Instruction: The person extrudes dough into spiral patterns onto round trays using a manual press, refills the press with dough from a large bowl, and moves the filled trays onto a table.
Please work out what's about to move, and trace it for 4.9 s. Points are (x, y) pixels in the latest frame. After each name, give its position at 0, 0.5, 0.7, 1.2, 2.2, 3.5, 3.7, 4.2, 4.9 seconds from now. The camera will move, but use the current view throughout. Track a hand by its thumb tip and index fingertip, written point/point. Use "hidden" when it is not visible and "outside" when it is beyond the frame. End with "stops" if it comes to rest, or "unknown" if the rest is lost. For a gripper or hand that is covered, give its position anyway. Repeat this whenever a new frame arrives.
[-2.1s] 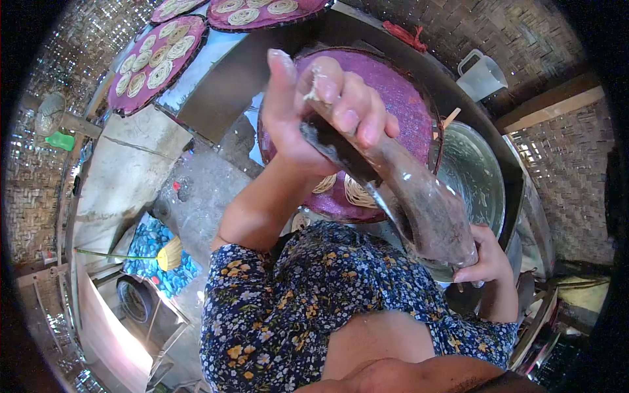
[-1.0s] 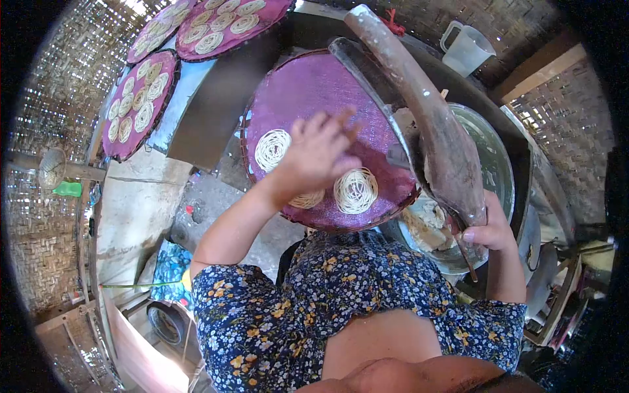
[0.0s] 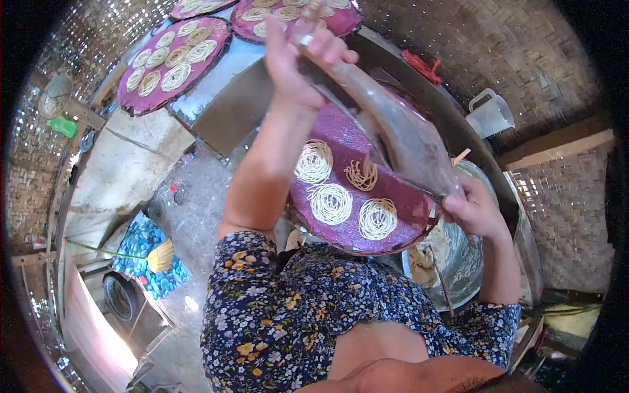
wooden press plunger with crossbar handle: (405, 138) (414, 150) (401, 143) (415, 176) (461, 159) (508, 309) (505, 305) (523, 279) (406, 131)
metal press cylinder with handles: (375, 152) (382, 149) (365, 133) (385, 172) (437, 151) (464, 242) (468, 243) (476, 265) (199, 182)
left hand: (257, 23)/(312, 8) (265, 18)/outside outside (302, 45)/(373, 44) (374, 167)/(378, 138) (449, 244)/(451, 242) (450, 244)/(453, 241) (459, 258)/(461, 255) (216, 192)/(199, 131)
right hand: (445, 200)/(433, 186) (455, 224)/(448, 189) (439, 219)/(435, 177) (450, 245)/(440, 218) (470, 227)/(457, 209) (514, 298)/(540, 279) (516, 287)/(534, 274) (547, 267)/(557, 265) (421, 177)/(421, 165)

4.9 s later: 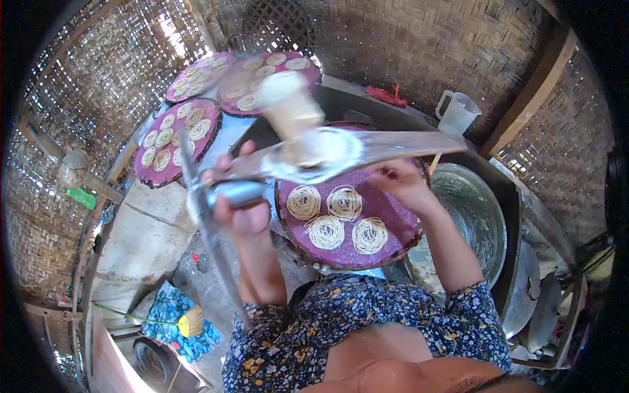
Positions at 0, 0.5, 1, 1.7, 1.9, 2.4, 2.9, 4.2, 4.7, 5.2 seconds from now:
wooden press plunger with crossbar handle: (319, 149) (227, 187) (236, 186) (238, 189) (238, 190) (240, 190) (239, 192) (322, 230) (313, 228) (334, 233)
metal press cylinder with handles: (211, 201) (174, 247) (177, 244) (179, 245) (179, 245) (179, 246) (179, 249) (235, 232) (235, 232) (251, 239)
long wooden dough spatula: hidden hidden hidden hidden hidden hidden hidden (461, 274) (432, 268) (437, 268)
left hand: (220, 205)/(208, 175) (171, 249)/(165, 233) (176, 241)/(168, 225) (177, 243)/(169, 226) (177, 244)/(169, 227) (177, 244)/(170, 226) (177, 246)/(170, 228) (222, 247)/(237, 195) (223, 251)/(234, 198) (244, 264)/(254, 198)
right hand: (373, 182)/(371, 174) (356, 181)/(361, 183) (357, 180)/(361, 187) (354, 187)/(352, 184) (357, 187)/(355, 184) (360, 187)/(358, 184) (353, 185)/(353, 180) (473, 278)/(470, 274) (434, 272)/(435, 273) (437, 269)/(438, 271)

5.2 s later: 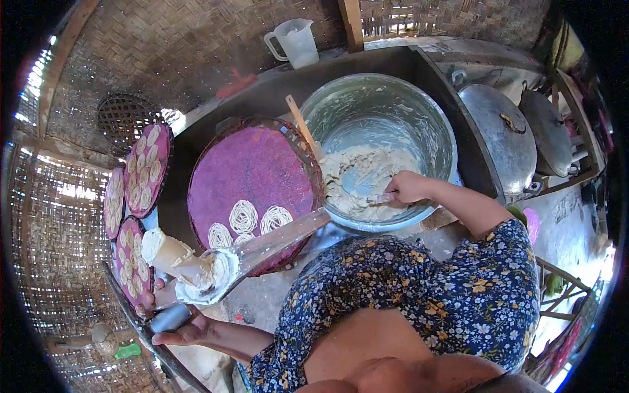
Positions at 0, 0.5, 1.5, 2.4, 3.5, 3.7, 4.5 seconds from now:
wooden press plunger with crossbar handle: (214, 273) (288, 241) (328, 220) (347, 213) (290, 230) (309, 224) (197, 206)
metal press cylinder with handles: (152, 326) (199, 237) (289, 167) (282, 139) (160, 200) (188, 225) (234, 210)
long wooden dough spatula: (385, 198) (406, 123) (390, 101) (373, 111) (415, 183) stops
left hand: (155, 344)/(140, 301) (228, 235)/(213, 212) (307, 169)/(289, 144) (284, 129)/(288, 110) (183, 215)/(171, 176) (195, 206)/(193, 140) (258, 216)/(238, 183)
right hand: (385, 201)/(392, 198) (448, 148)/(425, 129) (348, 209)/(332, 202) (395, 181)/(406, 169) (375, 208)/(308, 213) (377, 194)/(287, 228) (265, 258)/(202, 232)

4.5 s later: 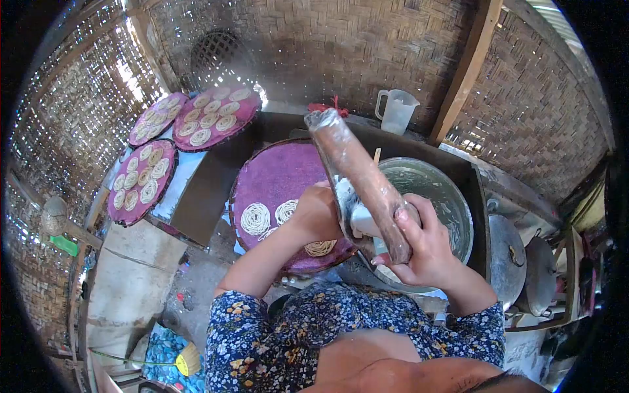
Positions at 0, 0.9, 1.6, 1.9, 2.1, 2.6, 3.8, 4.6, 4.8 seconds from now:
wooden press plunger with crossbar handle: (369, 189) (369, 157) (353, 162) (352, 171) (353, 165) (352, 178) (400, 172) (319, 158) (324, 149)
metal press cylinder with handles: (344, 211) (342, 187) (335, 176) (333, 181) (335, 174) (330, 183) (376, 175) (311, 176) (316, 167)
left hand: (362, 228)/(365, 194) (284, 102)/(309, 80) (257, 104)/(289, 88) (256, 109)/(290, 91) (255, 105)/(288, 85) (247, 111)/(290, 87) (349, 203)/(348, 189) (236, 118)/(263, 105) (234, 112)/(259, 100)
right hand: (379, 260)/(389, 211) (422, 206)/(386, 215) (403, 211)/(395, 204) (412, 233)/(400, 217) (415, 228)/(406, 205) (415, 249)/(401, 219) (417, 222)/(411, 205) (352, 174)/(360, 196) (363, 170)/(371, 186)

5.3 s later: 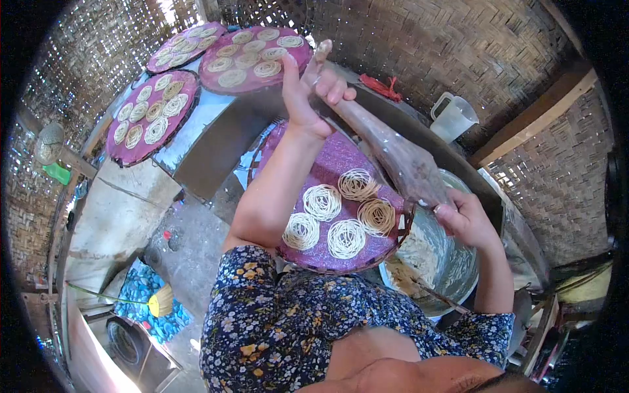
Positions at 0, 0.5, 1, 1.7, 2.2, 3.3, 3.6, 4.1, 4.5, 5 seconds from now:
wooden press plunger with crossbar handle: (401, 157) (391, 168) (400, 170) (440, 172) (453, 199) (493, 324) (490, 305) (504, 303) (505, 283) (437, 264)
metal press cylinder with handles: (378, 172) (367, 174) (374, 166) (420, 169) (434, 202) (436, 265) (443, 273) (445, 265) (451, 264) (373, 261)
left hand: (276, 56)/(326, 45) (269, 53)/(323, 43) (377, 123)/(393, 141) (376, 183)/(373, 162) (434, 212)/(429, 196) (439, 277)/(457, 253) (441, 286)/(460, 262) (448, 279)/(466, 256) (476, 276)/(495, 228) (383, 268)/(397, 210)
right hand: (435, 208)/(427, 196) (422, 216)/(418, 198) (431, 223)/(426, 211) (450, 226)/(444, 217) (458, 240)/(440, 243) (507, 307)/(529, 294) (495, 292)/(520, 279) (525, 322)/(525, 322) (512, 298)/(509, 288) (434, 301)/(437, 298)

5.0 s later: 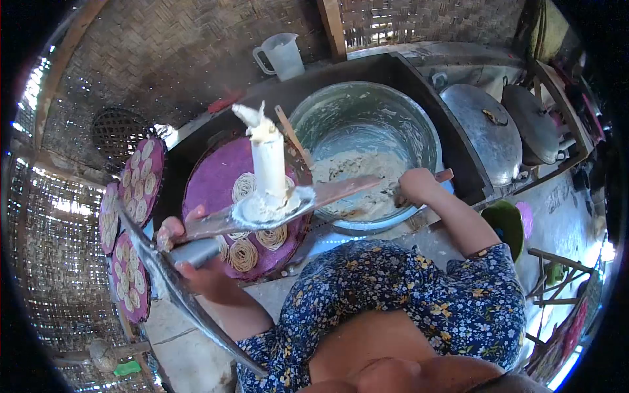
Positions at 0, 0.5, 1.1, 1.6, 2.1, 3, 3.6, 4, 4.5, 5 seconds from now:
wooden press plunger with crossbar handle: (273, 206) (271, 242) (272, 243) (275, 245) (294, 233) (296, 223) (297, 222) (339, 202) (344, 195) (338, 193)
metal press cylinder with handles: (172, 270) (174, 285) (180, 286) (191, 254) (282, 176) (274, 154) (272, 148) (282, 146) (291, 145) (281, 138)
long wooden dough spatula: (413, 189) (422, 176) (402, 194) (403, 182) (377, 138) (383, 122) (375, 125) (327, 145) (348, 131) (332, 143)
left hand: (175, 271)/(171, 228) (207, 298)/(184, 246) (217, 286)/(193, 241) (231, 241)/(211, 216) (299, 185)/(286, 158) (286, 164)/(279, 146) (290, 155)/(281, 141) (293, 137)/(293, 123) (295, 146)/(295, 131) (276, 136)/(284, 124)
right hand: (409, 195)/(412, 189) (417, 179)/(419, 179) (394, 201)/(394, 197) (411, 188)/(407, 180) (406, 152)/(389, 128) (421, 122)/(433, 107) (409, 134)/(412, 111) (347, 166)/(345, 157) (371, 146)/(383, 130) (346, 153)/(353, 137)

